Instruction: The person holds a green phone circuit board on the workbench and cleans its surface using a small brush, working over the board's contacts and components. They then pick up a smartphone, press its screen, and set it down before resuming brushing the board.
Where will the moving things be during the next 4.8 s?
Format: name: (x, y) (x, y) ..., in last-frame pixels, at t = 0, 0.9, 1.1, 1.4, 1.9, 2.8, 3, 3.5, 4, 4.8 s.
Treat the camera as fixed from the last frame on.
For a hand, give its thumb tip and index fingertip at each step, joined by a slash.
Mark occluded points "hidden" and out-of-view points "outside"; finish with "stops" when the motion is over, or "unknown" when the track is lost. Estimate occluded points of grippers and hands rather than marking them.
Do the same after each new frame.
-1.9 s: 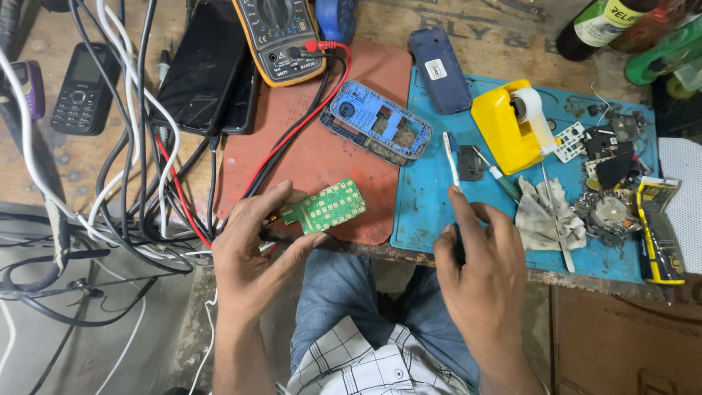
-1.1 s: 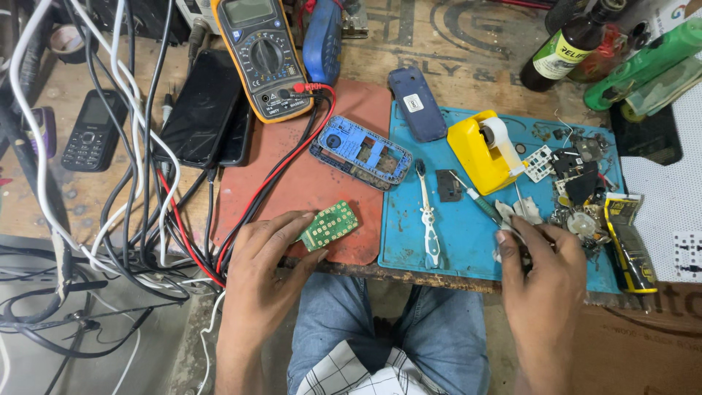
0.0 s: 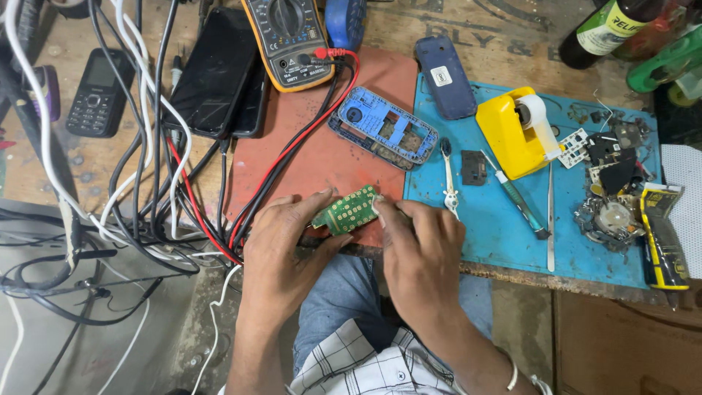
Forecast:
green phone circuit board: (351, 211) (388, 199) (382, 202) (397, 209) (409, 224) (432, 223) (430, 228) (425, 221) (446, 223) (436, 222)
stained white cloth: (382, 204) (404, 221) (394, 220) (409, 228) (418, 233) (572, 214) stops
left hand: (347, 238)/(325, 192) (385, 226)/(365, 176) (377, 231)/(360, 178) (393, 240)/(374, 188) (400, 254)/(388, 211) (419, 254)/(408, 213) (418, 259)/(408, 220) (412, 251)/(402, 213) (434, 250)/(427, 215) (423, 250)/(414, 214)
right hand: (384, 233)/(378, 202) (394, 252)/(413, 184) (385, 239)/(407, 178) (398, 262)/(417, 198) (419, 261)/(421, 216) outside outside outside outside outside

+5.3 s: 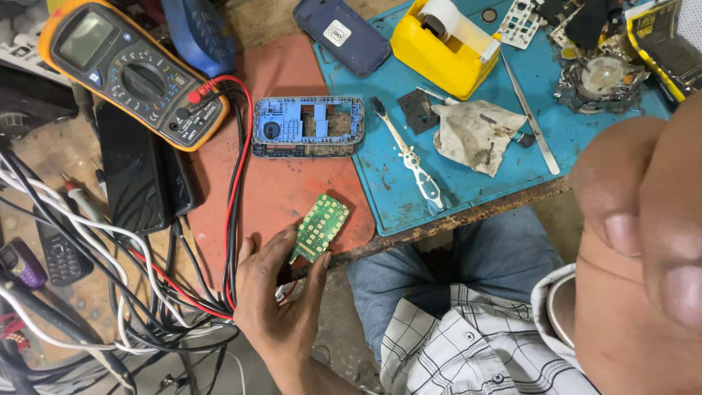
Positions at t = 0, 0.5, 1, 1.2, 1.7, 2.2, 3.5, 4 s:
green phone circuit board: (320, 227) (323, 224) (337, 209) (334, 213) (320, 224) (364, 273) (314, 170) (313, 177)
left hand: (327, 254)/(291, 235) (329, 250)/(293, 229) (341, 238)/(306, 222) (340, 238)/(306, 222) (330, 253)/(288, 234) (358, 314)/(327, 274) (301, 175)/(286, 175) (295, 191)/(286, 186)
right hand: (698, 166)/(698, 204) (659, 180)/(651, 189) (611, 191)/(598, 169) (594, 191)/(577, 160) (503, 195)/(509, 143) (396, 259)/(377, 219) (439, 150)/(448, 134) (446, 148)/(456, 131)

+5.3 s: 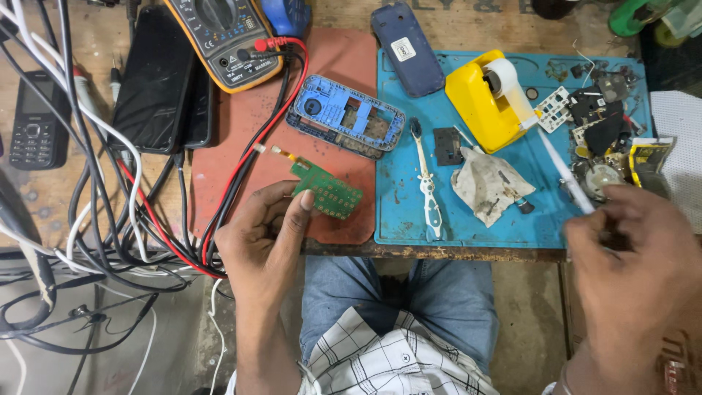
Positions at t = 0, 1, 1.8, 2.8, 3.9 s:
green phone circuit board: (328, 190) (329, 193) (321, 199) (316, 205) (332, 208)
metal tweezers: (566, 176) (549, 262) (435, 250) (447, 211) (412, 280)
left hand: (306, 199)/(300, 184) (321, 196)/(297, 153) (332, 239)/(295, 165) (327, 243)/(298, 197) (345, 245)/(316, 205)
right hand: (594, 224)/(612, 207) (473, 232)/(480, 215) (373, 232)/(375, 221) (444, 252)/(426, 218) (376, 266)/(376, 246)

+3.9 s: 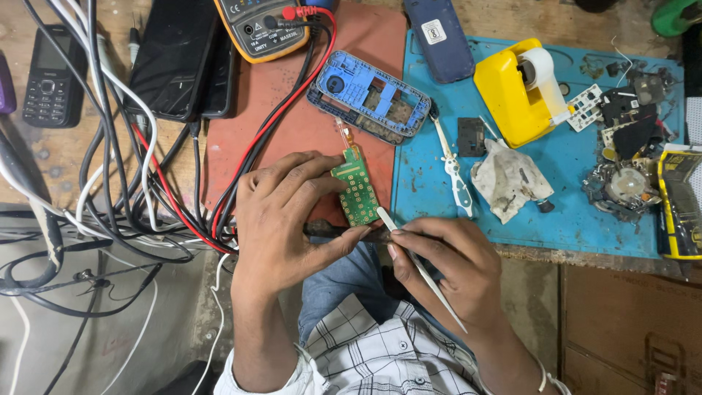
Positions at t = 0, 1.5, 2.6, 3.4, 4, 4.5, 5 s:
metal tweezers: (423, 271) (409, 254) (420, 266) (429, 267) (418, 260) (428, 264) (430, 270)
right hand: (396, 253)/(398, 232) (383, 234)/(384, 217) (390, 247)/(397, 231) (388, 247)/(397, 228) (385, 235)/(391, 221) (389, 237)/(394, 216) (380, 242)/(388, 225)

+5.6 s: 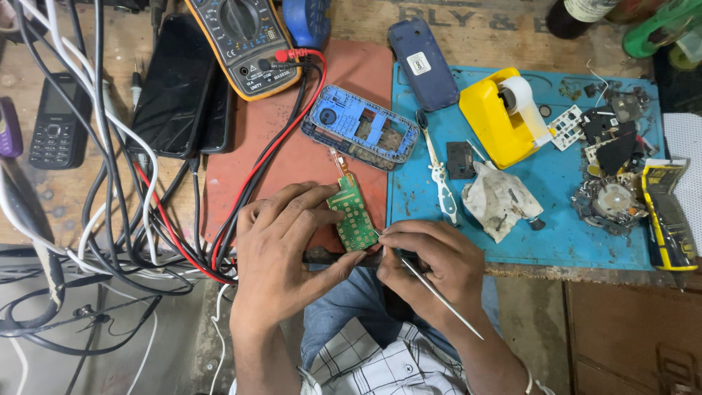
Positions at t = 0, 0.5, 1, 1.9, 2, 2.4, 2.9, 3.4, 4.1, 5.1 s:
green phone circuit board: (352, 218) (350, 216) (351, 226) (346, 225) (345, 227) (340, 231) (338, 230) (339, 244) (339, 247) (338, 241)
metal tweezers: (430, 286) (426, 285) (427, 220) (447, 191) (448, 190) (390, 234) (389, 220) (392, 213) (391, 218) (380, 204)
left hand: (360, 256)/(334, 216) (358, 254)/(333, 216) (358, 266)/(334, 223) (348, 270)/(332, 220) (348, 271)/(331, 223) (346, 272)/(324, 238) (348, 270)/(322, 236) (350, 283)/(339, 236) (353, 278)/(340, 242) (354, 269)/(339, 236)
right hand: (385, 258)/(390, 239) (386, 259)/(385, 237) (385, 233)/(394, 226) (438, 234)/(428, 222) (439, 242)/(437, 198) (404, 238)/(404, 223) (397, 229)/(399, 213) (402, 231)/(400, 214) (399, 231)/(400, 215) (389, 215)/(393, 202)

